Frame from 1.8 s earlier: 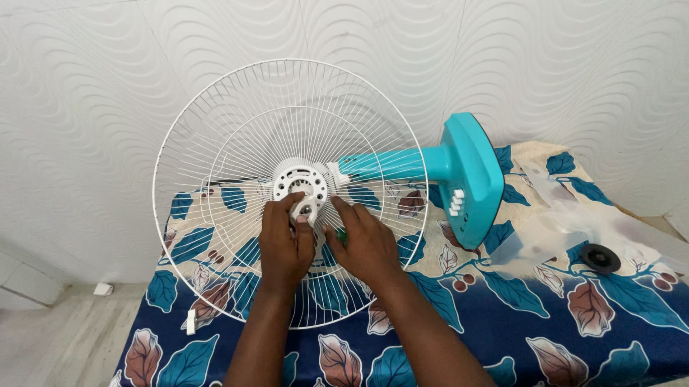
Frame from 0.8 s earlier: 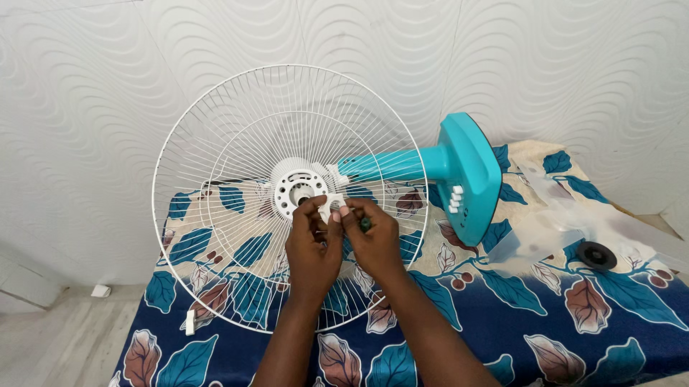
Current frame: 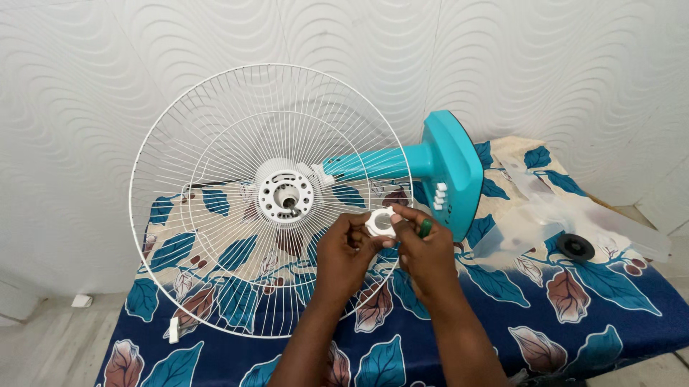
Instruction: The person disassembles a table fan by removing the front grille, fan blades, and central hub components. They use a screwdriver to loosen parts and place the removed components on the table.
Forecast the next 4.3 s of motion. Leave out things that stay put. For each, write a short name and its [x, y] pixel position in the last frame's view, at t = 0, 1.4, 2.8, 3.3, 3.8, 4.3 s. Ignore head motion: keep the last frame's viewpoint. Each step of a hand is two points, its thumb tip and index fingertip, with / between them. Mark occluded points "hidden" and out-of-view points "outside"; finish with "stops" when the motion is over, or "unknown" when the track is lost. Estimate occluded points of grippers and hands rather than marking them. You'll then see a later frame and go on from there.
white plastic lock nut: [382, 223] [506, 244] hidden [563, 269] stops
green-handled screwdriver: [424, 228] [544, 260] [567, 259] [430, 228] [414, 230] [417, 231]
left hand: [389, 240]/[373, 219] [483, 283]/[480, 251] [475, 275]/[474, 263] [319, 215]/[310, 212] [306, 210]/[294, 213] [297, 202]/[282, 209]
right hand: [395, 221]/[392, 210] [519, 252]/[520, 244] [551, 238]/[550, 244] [410, 221]/[421, 223] [395, 226]/[391, 217] [395, 232]/[389, 218]

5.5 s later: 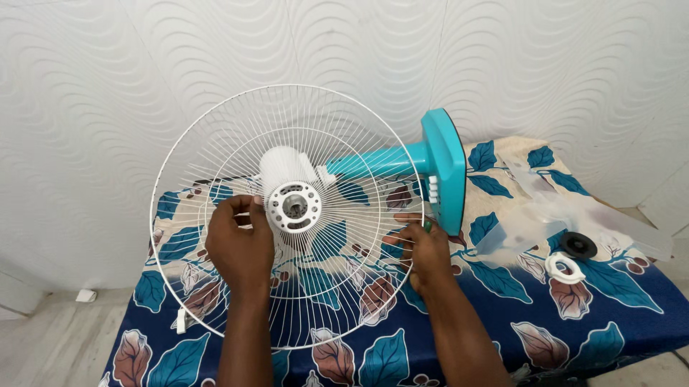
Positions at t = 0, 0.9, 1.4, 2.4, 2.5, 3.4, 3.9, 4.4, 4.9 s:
white wire fan grille: [294, 206] [380, 166] [506, 151] [582, 186] [572, 191] [574, 196] [564, 197] stops
green-handled screwdriver: [427, 225] [564, 230] hidden hidden hidden outside [591, 280] [355, 198] [341, 212]
left hand: [258, 201]/[252, 205] [252, 219]/[259, 194] [412, 212]/[407, 181] [459, 215]/[457, 213] [441, 209]/[441, 208] [324, 214]/[336, 226] [295, 208]/[313, 216] [297, 199]/[314, 208] [296, 204]/[303, 206]
right hand: [407, 229]/[398, 216] [528, 213]/[508, 204] [638, 244]/[606, 234] [681, 284]/[663, 282] [671, 280]/[661, 284] [676, 276]/outside [579, 238]/[576, 264] [345, 180]/[342, 200] [327, 203]/[331, 207]

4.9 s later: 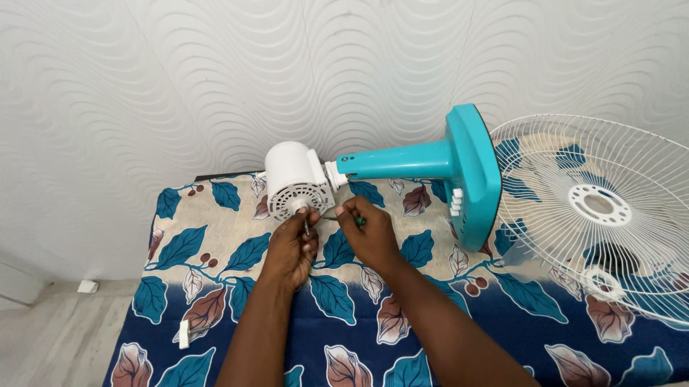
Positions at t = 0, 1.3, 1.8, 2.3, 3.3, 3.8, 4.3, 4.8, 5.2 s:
green-handled screwdriver: [353, 219] [336, 226] [333, 223] [336, 219] [340, 218] [335, 225] [336, 230] stops
left hand: [303, 210]/[310, 212] [290, 213]/[301, 216] [283, 209]/[306, 213] [282, 209]/[308, 212] [276, 225]/[306, 220] [268, 227]/[269, 232] [299, 235]/[291, 236] [291, 241]/[286, 242] [243, 290]/[237, 288]
right hand: [338, 211]/[341, 214] [325, 224]/[332, 218] [324, 223]/[330, 214] [325, 220]/[329, 210] [328, 217]/[333, 210] [325, 227]/[328, 219] [329, 231]/[330, 225] stops

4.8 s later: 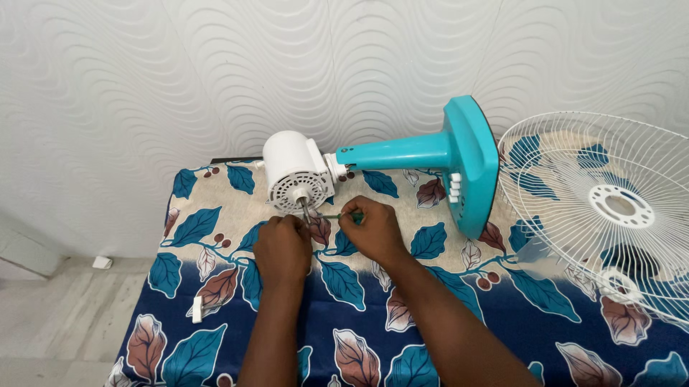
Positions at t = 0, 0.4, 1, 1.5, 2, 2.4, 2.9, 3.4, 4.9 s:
green-handled screwdriver: [348, 217] [346, 219] [347, 216] [338, 230] [308, 233] [297, 240] [302, 242] [305, 238] [302, 234]
left hand: [304, 228]/[299, 228] [255, 273]/[249, 271] [262, 233]/[251, 227] [285, 214]/[291, 222] [293, 220]/[305, 225] [293, 220]/[304, 223] [297, 216]/[303, 227] [297, 214]/[306, 223] [292, 212]/[300, 220]
right hand: [343, 218]/[344, 214] [341, 219]/[342, 215] [341, 218]/[344, 211] [329, 234]/[340, 230] [318, 240]/[327, 240] [317, 239]/[325, 239] [317, 238]/[325, 240] [304, 259]/[311, 241] [302, 257]/[309, 240]

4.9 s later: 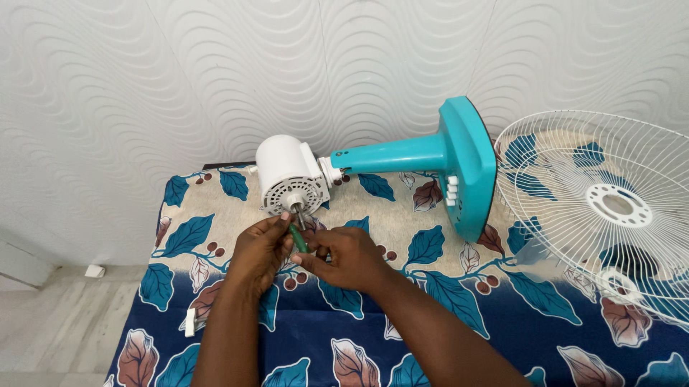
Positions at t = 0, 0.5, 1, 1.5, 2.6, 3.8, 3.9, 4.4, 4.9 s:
right hand: [296, 260]/[303, 242] [308, 225]/[310, 238] [305, 222]/[306, 241] [302, 222]/[306, 239] [314, 203]/[309, 218] [300, 227]/[308, 225] [299, 231]/[309, 222] [293, 231]/[313, 220] [297, 233]/[314, 218]

